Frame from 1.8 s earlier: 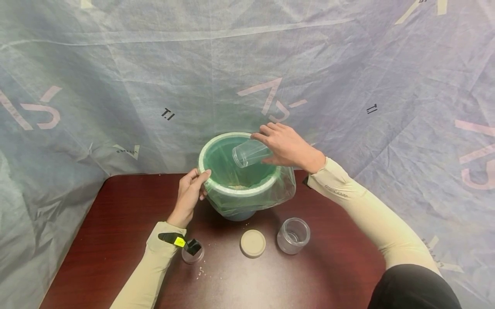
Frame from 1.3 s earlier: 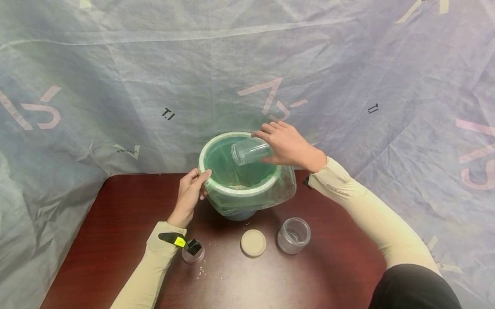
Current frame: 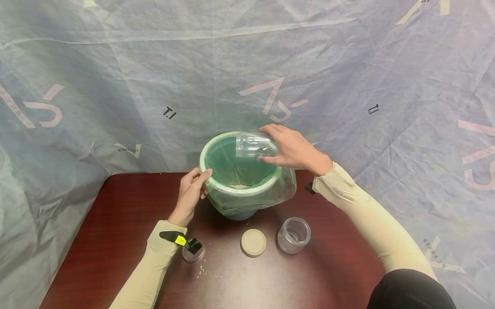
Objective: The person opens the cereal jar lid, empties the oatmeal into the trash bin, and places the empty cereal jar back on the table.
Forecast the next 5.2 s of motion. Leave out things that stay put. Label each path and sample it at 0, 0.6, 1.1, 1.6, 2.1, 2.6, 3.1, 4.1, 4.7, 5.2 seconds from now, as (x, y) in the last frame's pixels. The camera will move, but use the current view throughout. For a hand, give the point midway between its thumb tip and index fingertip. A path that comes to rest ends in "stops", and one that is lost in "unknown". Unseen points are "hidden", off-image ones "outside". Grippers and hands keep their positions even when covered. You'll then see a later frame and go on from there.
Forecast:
tall clear plastic cereal jar: (258, 145) (262, 139) (273, 144) (286, 154) (280, 178) (255, 219) (237, 234) (225, 239) stops
right hand: (260, 146) (264, 143) (272, 147) (281, 158) (275, 181) (248, 221) (233, 238) (221, 241) (219, 244) (220, 245)

